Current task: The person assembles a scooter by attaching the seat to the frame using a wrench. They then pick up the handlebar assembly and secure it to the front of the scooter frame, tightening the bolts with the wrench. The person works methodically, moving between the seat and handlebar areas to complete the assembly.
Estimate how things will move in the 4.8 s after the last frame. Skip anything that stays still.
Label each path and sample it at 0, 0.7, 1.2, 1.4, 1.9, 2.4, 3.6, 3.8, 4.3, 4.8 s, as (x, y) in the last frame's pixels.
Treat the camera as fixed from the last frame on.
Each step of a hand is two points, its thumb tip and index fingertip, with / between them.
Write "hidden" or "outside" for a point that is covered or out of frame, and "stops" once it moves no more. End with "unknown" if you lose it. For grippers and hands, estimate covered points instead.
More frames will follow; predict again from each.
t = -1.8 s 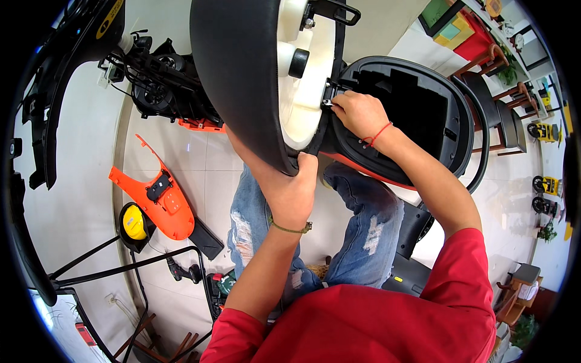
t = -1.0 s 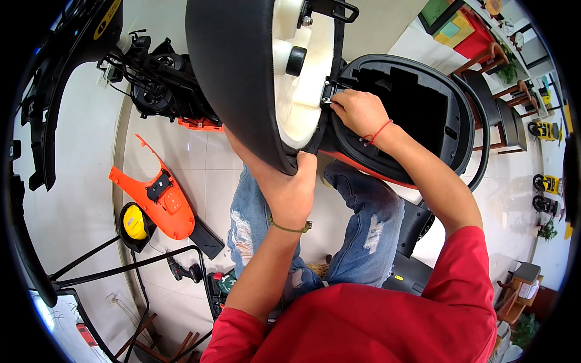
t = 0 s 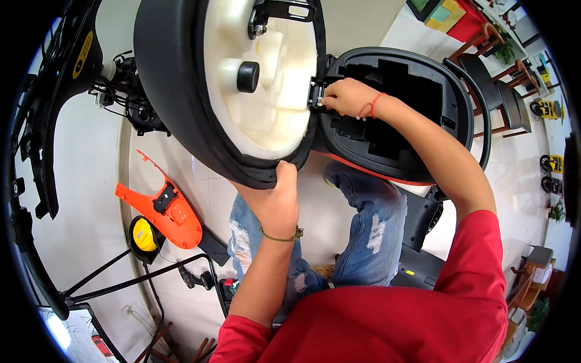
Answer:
black scooter seat: (234, 82) (235, 82) (234, 84) (234, 84) (234, 84) (232, 84) (225, 84) (232, 75) (246, 63) (235, 111)
small metal wrench: (321, 103) (318, 102) (319, 102) (320, 101) (318, 102) (316, 103) (335, 94) (388, 149) (380, 234) (378, 263)
left hand: (283, 164)/(238, 139) (281, 164)/(236, 138) (283, 166)/(229, 136) (284, 166)/(229, 137) (285, 166)/(228, 137) (285, 165)/(227, 137) (274, 161)/(238, 138) (270, 157)/(229, 132) (242, 148)/(204, 129) outside
right hand: (325, 104)/(332, 108) (324, 104)/(327, 104) (324, 106)/(328, 103) (324, 107)/(327, 105) (324, 107)/(328, 104) (323, 104)/(330, 103) (338, 101)/(350, 102) (382, 157)/(385, 167) (375, 268)/(368, 252) (371, 268)/(371, 273)

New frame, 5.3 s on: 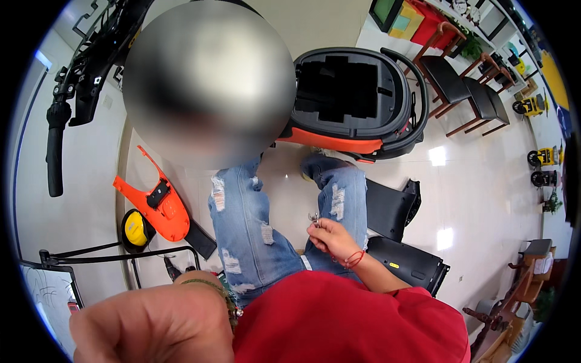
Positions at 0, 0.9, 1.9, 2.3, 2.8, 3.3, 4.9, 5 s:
black scooter seat: (213, 86) (286, 51) (353, 83) (426, 124) stops
small metal wrench: (315, 221) (331, 198) (367, 214) (371, 211) (438, 133) hidden hidden hidden
orange and black scooter frame: (304, 132) (304, 132) (304, 132) (304, 132) (304, 132) (241, 110) (284, 133) (297, 127)
black handlebar assembly: (98, 45) (98, 45) (98, 45) (98, 45) (98, 45) (114, 31) (163, 46) (167, 60)
right hand: (310, 228)/(310, 233) (325, 207)/(322, 212) (360, 217)/(359, 222) (365, 214)/(363, 216) (429, 123)/(432, 122) (422, 115)/(432, 112) (463, 139)/(468, 139) (476, 145)/(477, 145)

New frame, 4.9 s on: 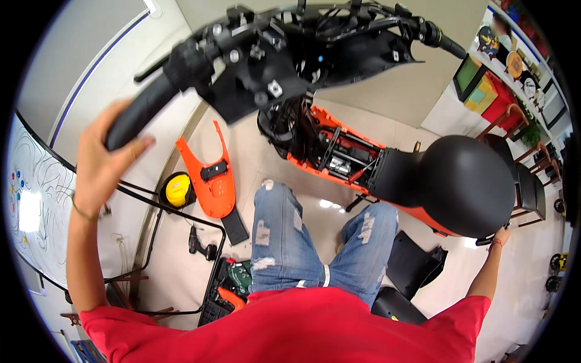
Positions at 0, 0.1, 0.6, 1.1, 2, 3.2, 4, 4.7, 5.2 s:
small metal wrench: hidden hidden (455, 151) (394, 97) (403, 79) (347, 122) (378, 121) (405, 234) (391, 285)
orange and black scooter frame: (356, 163) (368, 163) (370, 165) (355, 163) stops
black handlebar assembly: (304, 53) (312, 66) (324, 72) (323, 70) (319, 60) (321, 48) (391, 35) (315, 63) hidden
left hand: (151, 140)/(136, 108) (171, 204)/(150, 159) (181, 294)/(158, 213) (247, 178)/(255, 168) (244, 140)/(239, 119) (200, 88)/(241, 65) (212, 291)/(218, 286) (277, 262)/(278, 264) (273, 249)/(269, 250)
right hand: (503, 221)/(507, 222) (512, 228)/(513, 229) (437, 151)/(432, 139) (379, 91)/(378, 97) (383, 70)/(381, 87) (367, 53)/(336, 72) (371, 92)/(354, 91) (395, 208)/(398, 219) (386, 267)/(390, 281)

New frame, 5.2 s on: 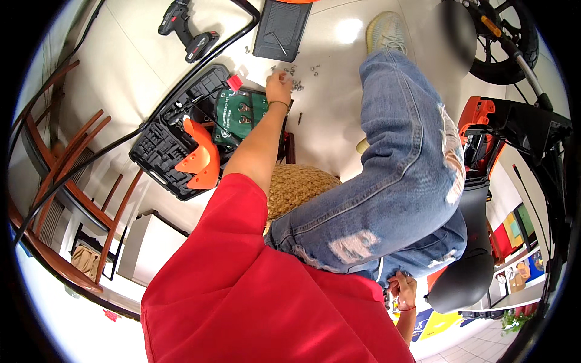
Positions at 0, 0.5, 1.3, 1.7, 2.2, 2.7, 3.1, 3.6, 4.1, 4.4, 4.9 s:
small metal wrench: (390, 290) (393, 287) (394, 285) (394, 284) (391, 284) (392, 283) (393, 282) (394, 280) (396, 279) (397, 282) (396, 269)
left hand: (291, 82)/(285, 77) (291, 72)/(284, 69) (324, 107)/(326, 107) (326, 102)/(332, 106) (347, 63)/(339, 57) (330, 65)/(325, 61) (362, 85)/(364, 87) (370, 93)/(372, 98) (273, 74)/(267, 74) (272, 68)/(266, 70) (325, 96)/(326, 99)
right hand: (400, 272)/(391, 283) (400, 269)/(390, 277) (400, 260)/(392, 269) (400, 260)/(392, 269) (396, 263)/(388, 272) (396, 261)/(388, 271) (398, 259)/(389, 269) (399, 257)/(392, 267) (401, 258)/(394, 267) (402, 259)/(394, 268) (403, 249)/(396, 257)

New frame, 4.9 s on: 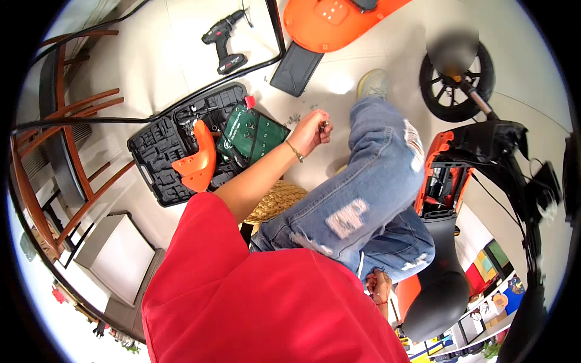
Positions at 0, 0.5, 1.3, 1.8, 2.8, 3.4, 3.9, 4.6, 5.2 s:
small metal wrench: (371, 289) (388, 281) (426, 263) (484, 326) (515, 309) (513, 306) (511, 317) (511, 316) (516, 327)
black handlebar assembly: hidden (532, 314) (532, 314) (532, 314) (526, 299) (533, 304) (535, 308) (535, 304) hidden
small screws: (323, 125) (376, 236) (386, 259) outside hidden hidden hidden hidden hidden
left hand: (326, 118)/(326, 121) (388, 231)/(388, 231) (394, 249)/(394, 252) outside (541, 297)/(530, 291) unknown
right hand: (377, 269)/(371, 277) (376, 280)/(381, 274) (424, 262)/(424, 260) (493, 316)/(491, 315) (518, 303)/(515, 305) (515, 306)/(513, 304) (514, 315)/(509, 320) (513, 316)/(506, 321) (518, 327)/(521, 322)

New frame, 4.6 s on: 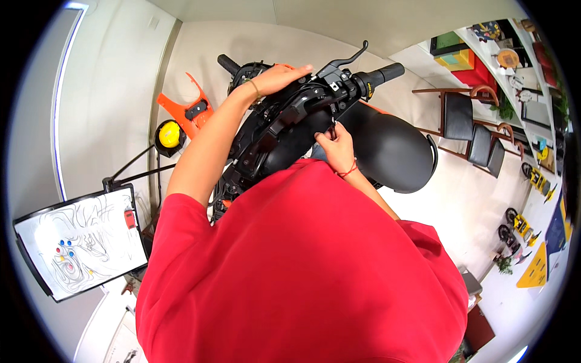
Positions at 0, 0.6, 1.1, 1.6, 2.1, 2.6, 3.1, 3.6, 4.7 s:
small metal wrench: (332, 131) (357, 124) (339, 118) stops
left hand: (307, 68)/(305, 83) (319, 80)/(313, 85) (317, 83)/(309, 84) (318, 83)/(310, 85) (317, 82)/(309, 85) (319, 82)/(312, 87) (320, 83)/(312, 89) (320, 82)/(312, 89) (310, 99)/(313, 93)
right hand: (317, 135)/(329, 140) (351, 124)/(348, 118) (338, 120)/(340, 112) stops

